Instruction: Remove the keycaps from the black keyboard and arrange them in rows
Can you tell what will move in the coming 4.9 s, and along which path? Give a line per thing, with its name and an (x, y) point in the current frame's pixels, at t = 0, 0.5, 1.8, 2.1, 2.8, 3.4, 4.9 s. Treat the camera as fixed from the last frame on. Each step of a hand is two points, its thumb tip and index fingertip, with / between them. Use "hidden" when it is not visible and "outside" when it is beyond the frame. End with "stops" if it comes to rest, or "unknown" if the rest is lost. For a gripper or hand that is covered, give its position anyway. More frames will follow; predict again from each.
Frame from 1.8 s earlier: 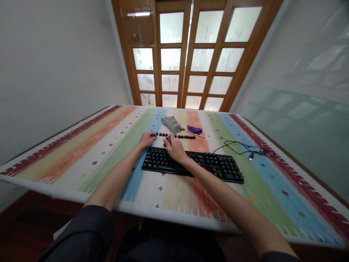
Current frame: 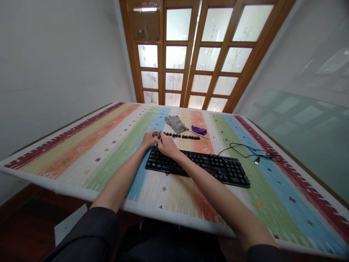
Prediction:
keycap puller: (159, 137) (160, 136) (169, 138) (169, 137) (178, 137) (176, 139) (175, 141)
black keycap: hidden hidden (164, 143) (161, 145) (159, 137) (162, 135) (161, 136)
left hand: (157, 138)/(159, 136) (157, 138)/(159, 134) (159, 146)/(159, 143) (160, 147)/(161, 143) (161, 141)/(163, 139) (163, 138)/(166, 137) (161, 137)/(162, 135)
right hand: (156, 140)/(156, 140) (156, 137)/(158, 140) (165, 141)/(165, 140) (168, 141)/(166, 140) (175, 140)/(175, 140) (172, 143)/(173, 144) (172, 145)/(172, 145)

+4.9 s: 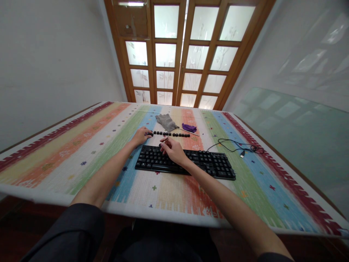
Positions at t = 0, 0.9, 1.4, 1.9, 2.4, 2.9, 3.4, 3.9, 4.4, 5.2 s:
keycap puller: (164, 140) (164, 140) (164, 139) (161, 138) (153, 138) (152, 135) (158, 135) (167, 132) (174, 129) (189, 122)
black keycap: hidden hidden hidden hidden hidden hidden (155, 143) (163, 136) (166, 134) (156, 132)
left hand: (151, 136)/(153, 134) (152, 137)/(153, 134) (151, 137)/(153, 134) (147, 137)/(149, 133) (149, 147)/(152, 146) (147, 152)/(150, 152) (153, 149)/(154, 147) (159, 142)/(158, 139) (166, 140)/(163, 137) (157, 135)/(158, 134)
right hand: (160, 144)/(161, 144) (161, 144)/(162, 144) (161, 143)/(162, 143) (157, 141)/(158, 142) (150, 141)/(151, 143) (149, 139)/(151, 143) (154, 134)/(157, 138) (165, 128)/(165, 132) (172, 127)/(172, 130) (188, 117)/(186, 122)

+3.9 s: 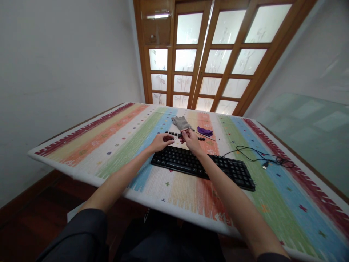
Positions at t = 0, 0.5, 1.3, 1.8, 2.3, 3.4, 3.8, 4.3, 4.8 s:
keycap puller: (183, 132) (191, 131) (206, 124) (208, 123) (208, 122) (197, 125) stops
black keycap: (179, 136) (182, 135) (172, 133) stops
left hand: (175, 142)/(174, 139) (181, 140)/(179, 137) (173, 135)/(173, 135) stops
right hand: (182, 129)/(181, 132) (189, 128)/(188, 131) (205, 120)/(203, 125) (207, 119)/(204, 124) (206, 118)/(203, 123) (195, 123)/(192, 125) (194, 124)/(191, 127) stops

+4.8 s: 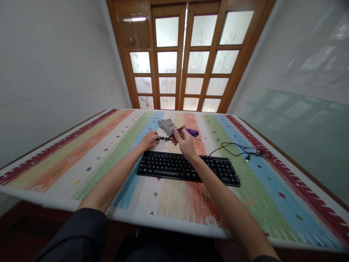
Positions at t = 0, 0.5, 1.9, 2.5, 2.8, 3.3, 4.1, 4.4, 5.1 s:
keycap puller: (177, 131) (167, 140) (153, 145) (161, 141) (166, 142) (168, 141) (178, 141) (180, 141) (182, 142)
left hand: (158, 142)/(159, 141) (150, 139)/(152, 139) (149, 155)/(154, 156) (150, 155)/(156, 154) (154, 153)/(156, 148) (159, 153)/(160, 146) (162, 151)/(165, 147) (160, 150)/(164, 151) (161, 154)/(164, 153)
right hand: (175, 130)/(173, 132) (164, 140)/(165, 142) (151, 151)/(151, 151) (157, 142)/(158, 146) (163, 140)/(164, 144) (165, 140)/(165, 141) (176, 139)/(176, 141) (178, 140)/(177, 142) (181, 140)/(179, 141)

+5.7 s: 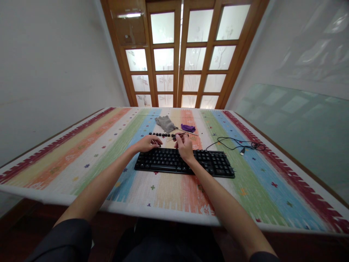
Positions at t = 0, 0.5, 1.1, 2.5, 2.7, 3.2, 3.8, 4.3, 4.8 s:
keycap puller: (179, 136) (180, 136) (180, 137) (174, 138) (169, 142) (167, 141) (165, 141) (158, 141) (156, 140)
black keycap: (158, 144) (157, 141) (158, 138) (157, 137) (157, 138) (157, 138) (157, 138) (157, 138) hidden
left hand: (159, 146)/(162, 145) (159, 144)/(160, 144) (158, 141)/(160, 142) (155, 139)/(157, 139) (154, 142)/(156, 142) (154, 150)/(157, 151) (154, 150)/(157, 150) (153, 150)/(157, 150) (153, 150)/(153, 151)
right hand: (177, 135)/(176, 136) (178, 135)/(177, 137) (178, 135)/(177, 138) (172, 140)/(171, 140) (166, 145)/(165, 145) (164, 143)/(163, 145) (162, 143)/(162, 144) (157, 145)/(156, 146) (153, 146)/(155, 148)

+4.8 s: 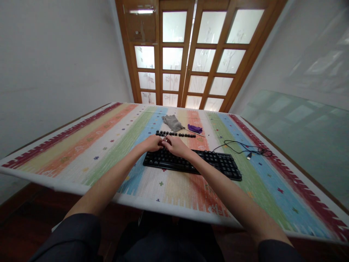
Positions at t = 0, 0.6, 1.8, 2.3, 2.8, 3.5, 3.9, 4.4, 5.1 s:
keycap puller: (165, 138) (164, 137) (171, 137) (182, 131) (190, 132) (188, 134) (188, 135) (191, 135) (187, 136)
black keycap: hidden hidden (170, 143) (177, 136) (178, 137) (175, 140) (169, 135) stops
left hand: (161, 147)/(160, 148) (161, 148)/(162, 148) (160, 147)/(164, 148) (175, 143)/(177, 138) (179, 140)/(177, 138) (178, 145)/(176, 143) (172, 138)/(173, 135) (170, 139)/(172, 138) (168, 137)/(170, 137)
right hand: (163, 143)/(164, 145) (163, 140)/(163, 142) (170, 135)/(170, 140) (180, 128)/(180, 133) (187, 127)/(185, 133) (186, 130)/(186, 136) (187, 130)/(187, 136) (190, 131)/(189, 137) (186, 132)/(186, 138)

